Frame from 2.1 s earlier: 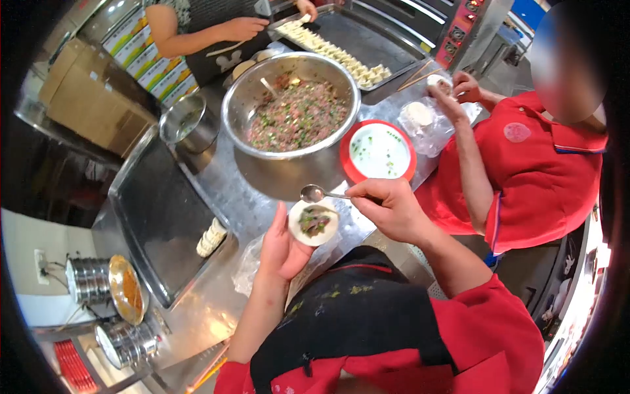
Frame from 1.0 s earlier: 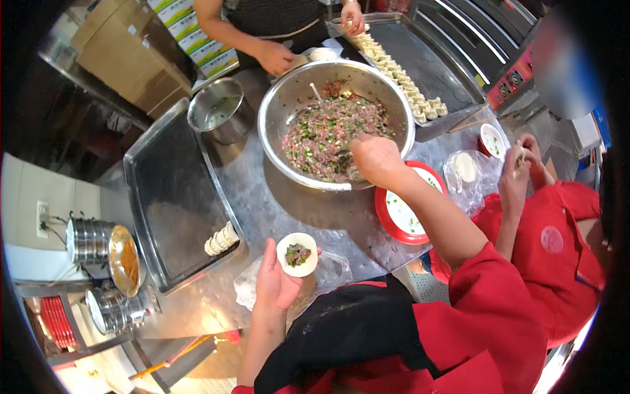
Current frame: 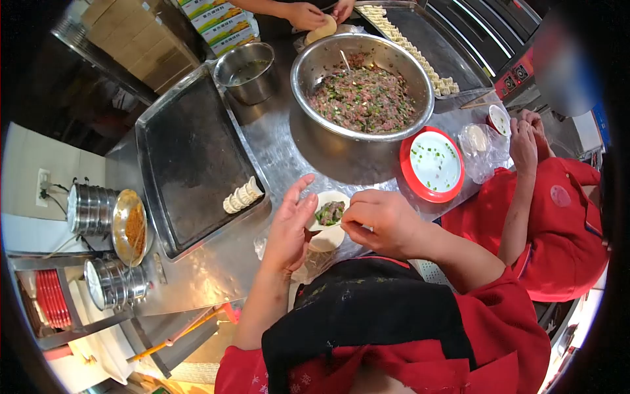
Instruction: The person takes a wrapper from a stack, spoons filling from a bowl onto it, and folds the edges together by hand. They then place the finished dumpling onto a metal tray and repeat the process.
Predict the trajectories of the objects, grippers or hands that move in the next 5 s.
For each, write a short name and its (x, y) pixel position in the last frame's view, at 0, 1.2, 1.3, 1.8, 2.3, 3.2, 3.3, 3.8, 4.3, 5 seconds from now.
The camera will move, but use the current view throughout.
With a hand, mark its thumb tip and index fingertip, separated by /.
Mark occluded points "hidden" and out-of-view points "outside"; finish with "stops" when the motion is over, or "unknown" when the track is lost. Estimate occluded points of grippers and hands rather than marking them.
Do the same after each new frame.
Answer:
dumpling wrapper with meat filling: (329, 211) (356, 236) (357, 238) (353, 242) (357, 242) (354, 240) (354, 245) (357, 249) stops
left hand: (309, 193)/(317, 178) (357, 252)/(359, 234) (358, 253)/(359, 237) (353, 250)/(356, 236) (353, 249)/(358, 237) (345, 251)/(350, 239) (347, 254)/(353, 244) (352, 258)/(356, 246) stops
right hand: (348, 230)/(353, 224) (366, 247)/(369, 237) (364, 246)/(367, 234) (361, 245)/(368, 235) (359, 247)/(363, 235) (356, 248)/(361, 236) (357, 250)/(361, 240) (359, 255)/(360, 244) (360, 253)/(362, 241) (365, 256)/(363, 244)

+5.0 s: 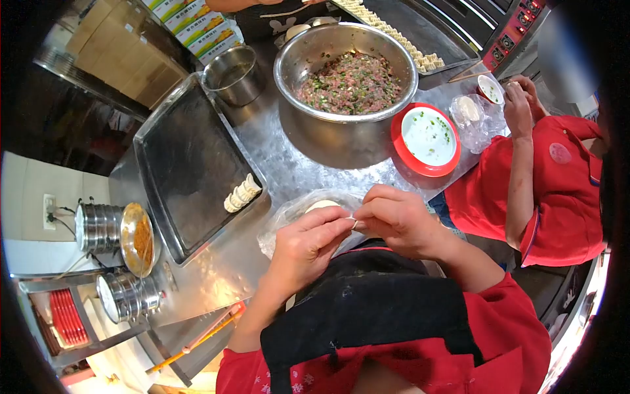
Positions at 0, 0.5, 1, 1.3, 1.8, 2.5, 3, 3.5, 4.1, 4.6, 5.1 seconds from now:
dumpling wrapper with meat filling: (353, 223) (349, 219) (326, 219) (313, 222) (318, 225) (294, 222) (210, 206) (223, 207) stops
round dumpling wrapper: (323, 207) (323, 207) (323, 207) (323, 207) (323, 207) (323, 207) (323, 207) (306, 218) (305, 217) (330, 169) (356, 171)
left hand: (350, 234)/(352, 223) (344, 225)/(343, 215) (323, 226)/(322, 204) (326, 231)/(315, 188) (331, 238)/(330, 197) (314, 226)/(307, 195) (215, 205)/(212, 196) (220, 205)/(220, 200) (223, 207)/(221, 198) (288, 170)/(306, 169) (347, 177)/(359, 177)
right hand: (361, 231)/(356, 219) (355, 223)/(354, 213) (338, 224)/(337, 215) (339, 222)/(338, 218) (327, 227)/(330, 214) (312, 225)/(316, 219) (328, 238)/(330, 226) (329, 236)/(328, 229) (324, 221)/(328, 220) (355, 149)/(354, 154) (366, 110)/(370, 106)

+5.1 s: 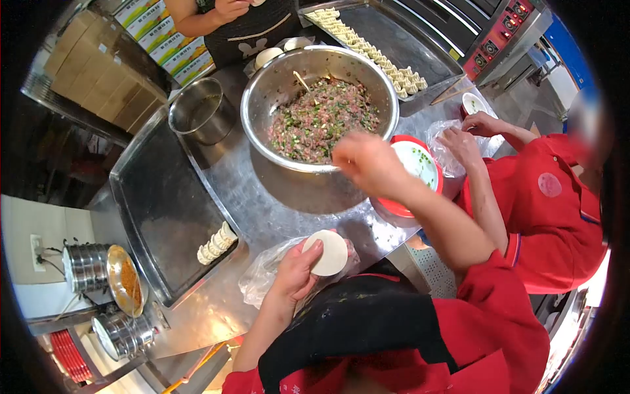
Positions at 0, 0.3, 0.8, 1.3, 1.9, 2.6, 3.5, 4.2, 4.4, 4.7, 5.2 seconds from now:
metal spoon: hidden hidden (314, 137) (323, 139) (313, 138) hidden (309, 237) (321, 247) (324, 250) (323, 240) (372, 223)
round dumpling wrapper: (327, 252) (311, 245) (310, 229) (308, 232) (310, 242) (307, 243) (306, 219) (315, 232) (313, 230) (310, 221) (310, 227)
left hand: (321, 241)/(334, 234) (296, 227)/(313, 223) (294, 205)/(310, 206) (294, 209)/(309, 205) (292, 225)/(307, 219) (287, 228)/(302, 220) (267, 214)/(299, 204) (284, 226)/(318, 220) (280, 226)/(314, 218) (280, 223)/(308, 210) (284, 222)/(310, 209)
right hand: (340, 166)/(345, 161) (339, 140)/(340, 140) (334, 148)/(332, 143) (342, 147)/(341, 146) (334, 142)/(332, 141) (324, 147)/(324, 151) (341, 255)/(332, 244) unknown

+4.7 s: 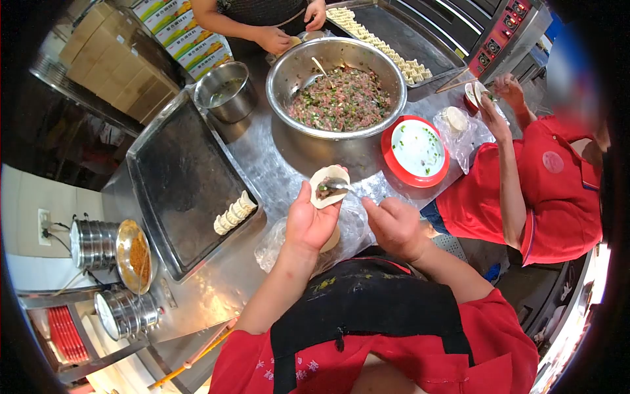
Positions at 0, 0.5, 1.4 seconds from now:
metal spoon: (345, 186) (388, 179) (375, 170)
right hand: (373, 218)/(365, 203) (405, 192)/(400, 185) (401, 181)/(395, 174)

